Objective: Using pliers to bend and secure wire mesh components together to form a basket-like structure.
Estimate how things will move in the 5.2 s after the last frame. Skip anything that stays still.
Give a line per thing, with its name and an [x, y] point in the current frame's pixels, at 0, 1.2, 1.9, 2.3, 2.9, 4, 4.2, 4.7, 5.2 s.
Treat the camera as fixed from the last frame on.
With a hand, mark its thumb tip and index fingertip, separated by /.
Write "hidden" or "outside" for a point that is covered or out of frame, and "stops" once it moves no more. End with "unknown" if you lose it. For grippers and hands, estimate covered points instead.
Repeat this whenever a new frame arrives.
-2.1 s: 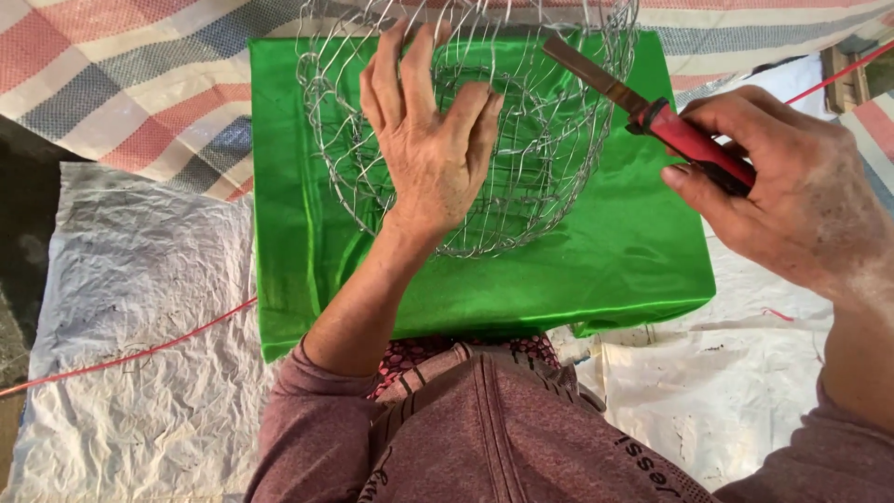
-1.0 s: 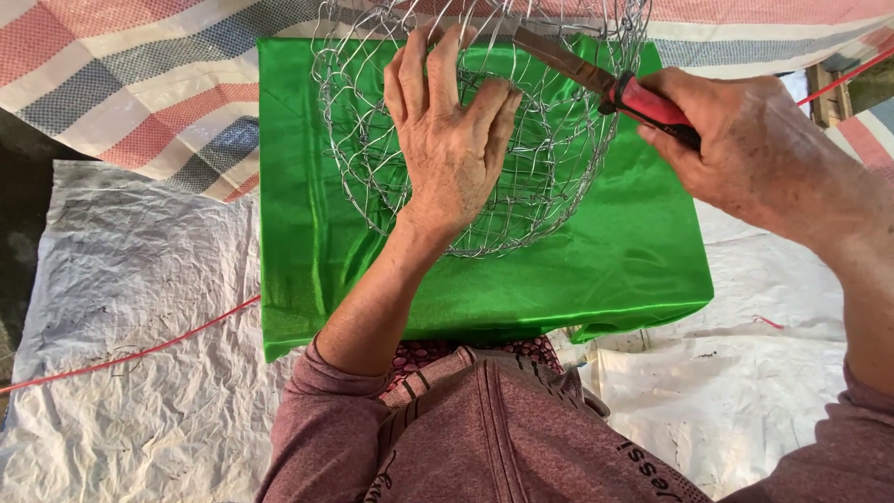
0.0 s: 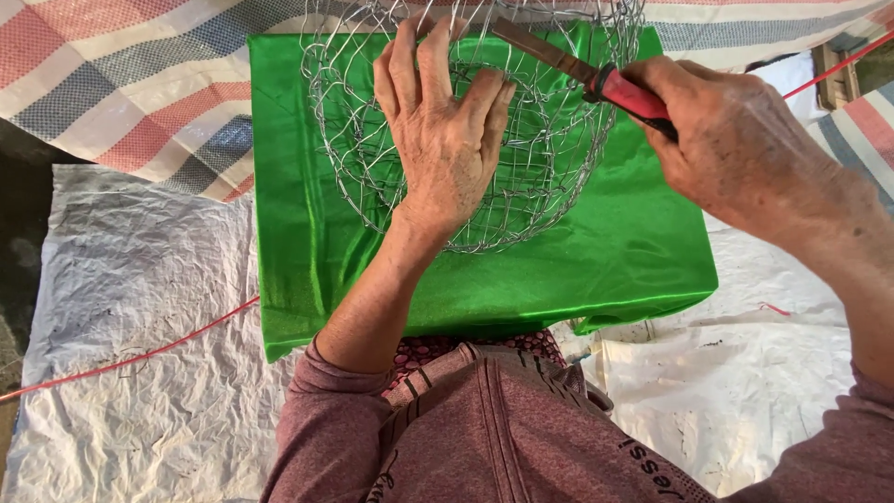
red-handled pliers: [598, 82] [592, 99] [590, 94] [585, 97] [617, 94] [616, 86] [628, 102] [632, 167] [595, 235]
left hand: [510, 78]/[495, 85] [506, 79]/[496, 87] [508, 77]/[489, 89] [504, 77]/[493, 80] [503, 80]/[506, 75] [501, 80]/[498, 86] [514, 84]/[502, 61] [461, 160]/[461, 159] [464, 187]/[451, 167]
right hand: [646, 122]/[639, 91] [624, 125]/[634, 92] [617, 110]/[642, 85] [625, 133]/[629, 100] [653, 145]/[646, 94] [662, 136]/[658, 78] [671, 155]/[662, 94] [657, 219]/[651, 183] [601, 280]/[579, 266]

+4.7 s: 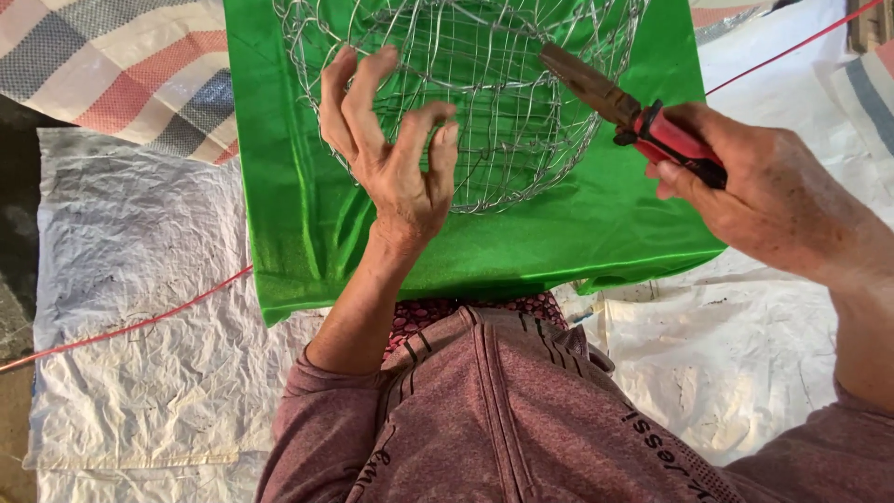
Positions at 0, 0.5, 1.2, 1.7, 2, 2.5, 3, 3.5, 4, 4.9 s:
red-handled pliers: [640, 123] [598, 198] [574, 146] [573, 141] [572, 139] [558, 146] [564, 140] [562, 143] [568, 152] [562, 201]
left hand: [452, 117]/[453, 117] [458, 149]/[444, 127] [491, 127]/[486, 128] [497, 125]/[486, 125] [495, 124]/[484, 125] [498, 125]/[490, 110] [498, 126]/[489, 119] [499, 125]/[490, 137] [498, 128]/[490, 119] [549, 196]/[562, 174]
right hand: [665, 179]/[660, 140] [603, 247]/[581, 232] [604, 188]/[597, 151] [613, 175]/[600, 134] [612, 171]/[604, 128] [602, 179]/[593, 135] [611, 169]/[587, 113] [584, 149]/[601, 130] [590, 199]/[577, 159] [582, 234]/[567, 226]

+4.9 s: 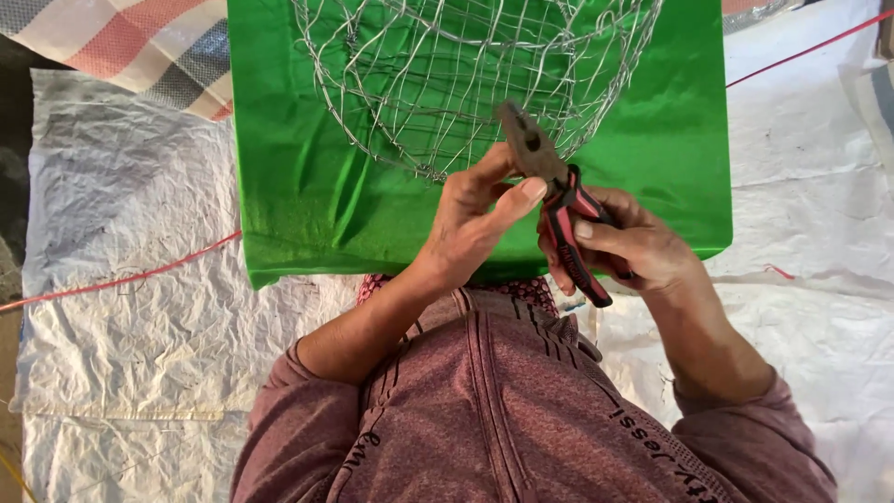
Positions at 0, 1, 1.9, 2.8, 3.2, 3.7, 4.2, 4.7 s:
red-handled pliers: [559, 196] [572, 191] [582, 139] [582, 127] [571, 137] [570, 125] [564, 127] [561, 139]
left hand: [545, 189]/[562, 167] [518, 181]/[509, 167] [492, 110]/[476, 103] [492, 105]/[475, 100] [492, 108]/[470, 112] [492, 117]/[483, 110] [488, 113]/[485, 103] [500, 119]/[482, 104]
right hand: [576, 232]/[561, 222] [586, 236]/[574, 230] [593, 193]/[619, 150] [613, 145]/[615, 104] [592, 185]/[588, 125] [610, 175]/[589, 110] [603, 156]/[596, 121] [589, 182]/[583, 132]

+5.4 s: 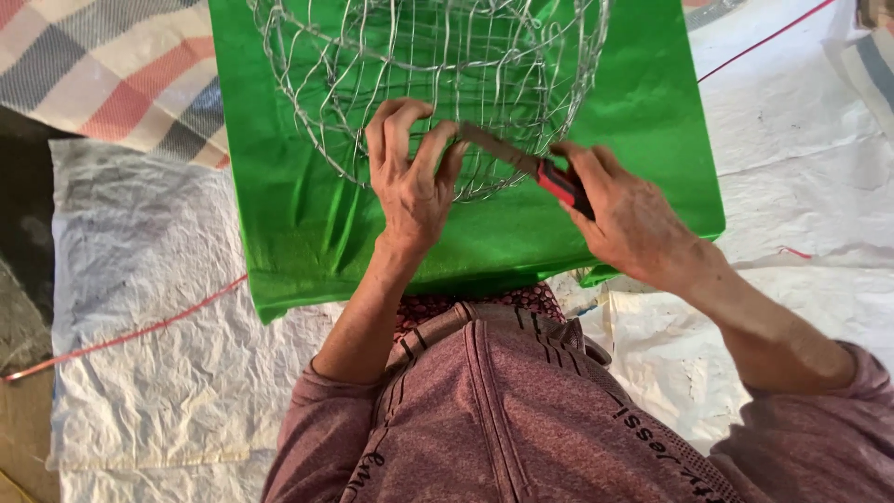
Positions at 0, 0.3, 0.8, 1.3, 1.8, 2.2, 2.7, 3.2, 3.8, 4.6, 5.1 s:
red-handled pliers: [536, 168] [592, 185] [617, 166] [615, 85] [625, 78] [617, 72] [601, 59] [593, 65] [591, 84] [593, 93] [752, 21]
wire mesh basket: [430, 73] [492, 39] [492, 39] [492, 39] [481, 51] [481, 51] [480, 54] [478, 55] [476, 57] [473, 49] [490, 27]
left hand: [466, 133]/[456, 125] [467, 144]/[461, 123] [424, 114]/[415, 85] [504, 44]/[491, 28] [522, 49]/[502, 63] [525, 51]/[503, 65] [518, 49]/[498, 71] [517, 52]/[497, 73] [523, 55]/[507, 64] [514, 51]/[498, 59] outside
right hand: [567, 197]/[561, 146] [587, 222]/[582, 227] [605, 213]/[589, 214] [627, 152]/[615, 122] [646, 141]/[632, 110] [640, 134]/[634, 107] [634, 112]/[641, 83] [639, 110]/[630, 63] [622, 133]/[620, 98] [618, 139]/[615, 99] [706, 72]/[713, 34]

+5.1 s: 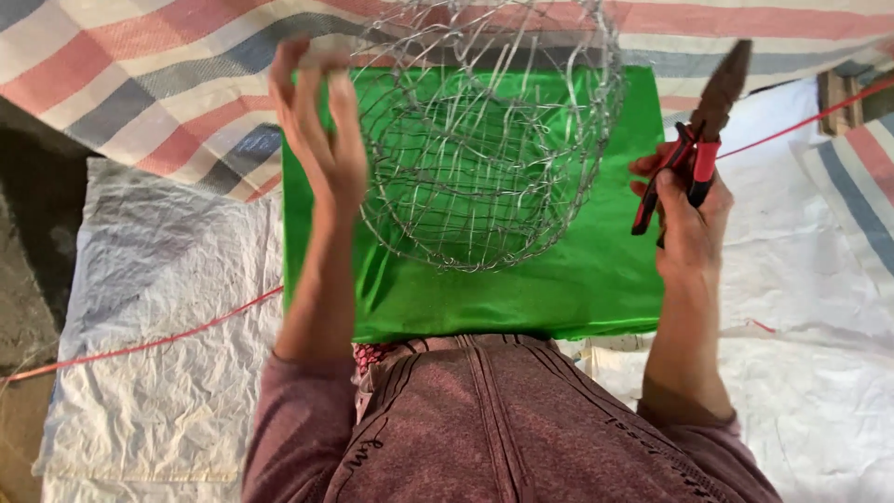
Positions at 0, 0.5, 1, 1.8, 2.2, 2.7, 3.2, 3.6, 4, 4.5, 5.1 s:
red-handled pliers: [693, 142] [652, 158] [641, 134] [612, 59] [615, 74] [639, 135] [621, 129] [594, 127] [591, 130] [577, 134] [570, 132]
wire mesh basket: [483, 131] [477, 143] [476, 142] [461, 141] [448, 137] stops
left hand: [343, 81]/[349, 60] [331, 44]/[366, 71] [307, 54]/[331, 72] [314, 136]/[326, 157] [337, 150]/[347, 173] [413, 167]/[409, 160] [502, 137]/[494, 120] [509, 128]/[491, 134] [504, 127]/[493, 129] [497, 125]/[492, 123] [498, 123]/[491, 120]
right hand: [659, 176]/[664, 149] [624, 177]/[628, 161] [618, 153]/[620, 137] [607, 17]/[608, 33] [608, 33]/[604, 50] [649, 187]/[655, 164] [648, 168]/[647, 140] [622, 168]/[627, 147] [618, 170]/[625, 148] [608, 171]/[608, 122] [600, 165]/[594, 133]

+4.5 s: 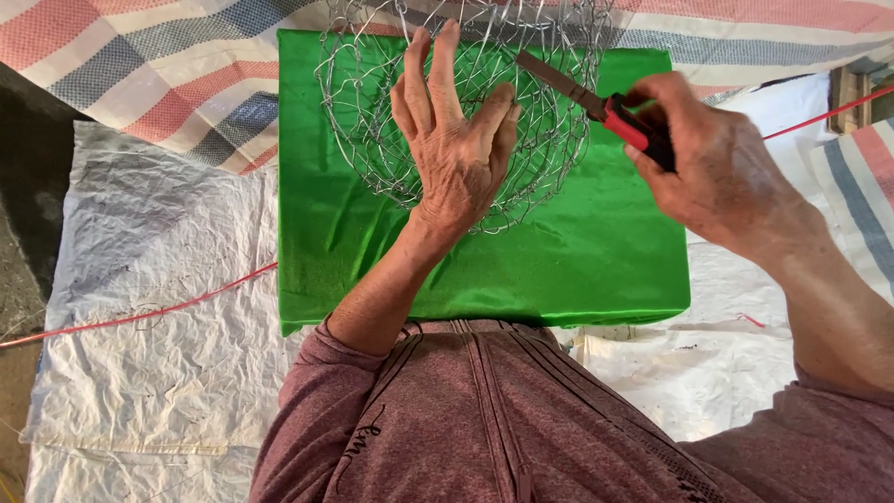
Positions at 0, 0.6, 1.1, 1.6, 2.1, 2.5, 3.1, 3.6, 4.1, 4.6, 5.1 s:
red-handled pliers: [606, 110] [598, 107] [591, 108] [594, 120] [589, 115] [582, 121] [583, 147] [595, 166] [603, 177] [537, 195] [529, 180]
wire mesh basket: [460, 103] [460, 102] [459, 104] [456, 108] [455, 108] [454, 108] [452, 110] [464, 119] [441, 141] stops
left hand: [517, 96]/[512, 93] [518, 94]/[510, 90] [511, 94]/[505, 94] [514, 92]/[509, 93] [512, 89]/[502, 95] [507, 89]/[499, 97] [518, 103]/[503, 78] [445, 101]/[436, 78] [418, 142]/[402, 124] [444, 166]/[437, 145] [435, 165]/[431, 149]
right hand: [637, 155]/[644, 99] [627, 148]/[626, 111] [631, 143]/[626, 109] [624, 159]/[621, 119] [620, 143]/[621, 123] [612, 148]/[613, 127] [592, 186]/[596, 159] [601, 212]/[588, 193] [610, 221]/[603, 212] [555, 240]/[550, 224] [549, 226]/[551, 216]

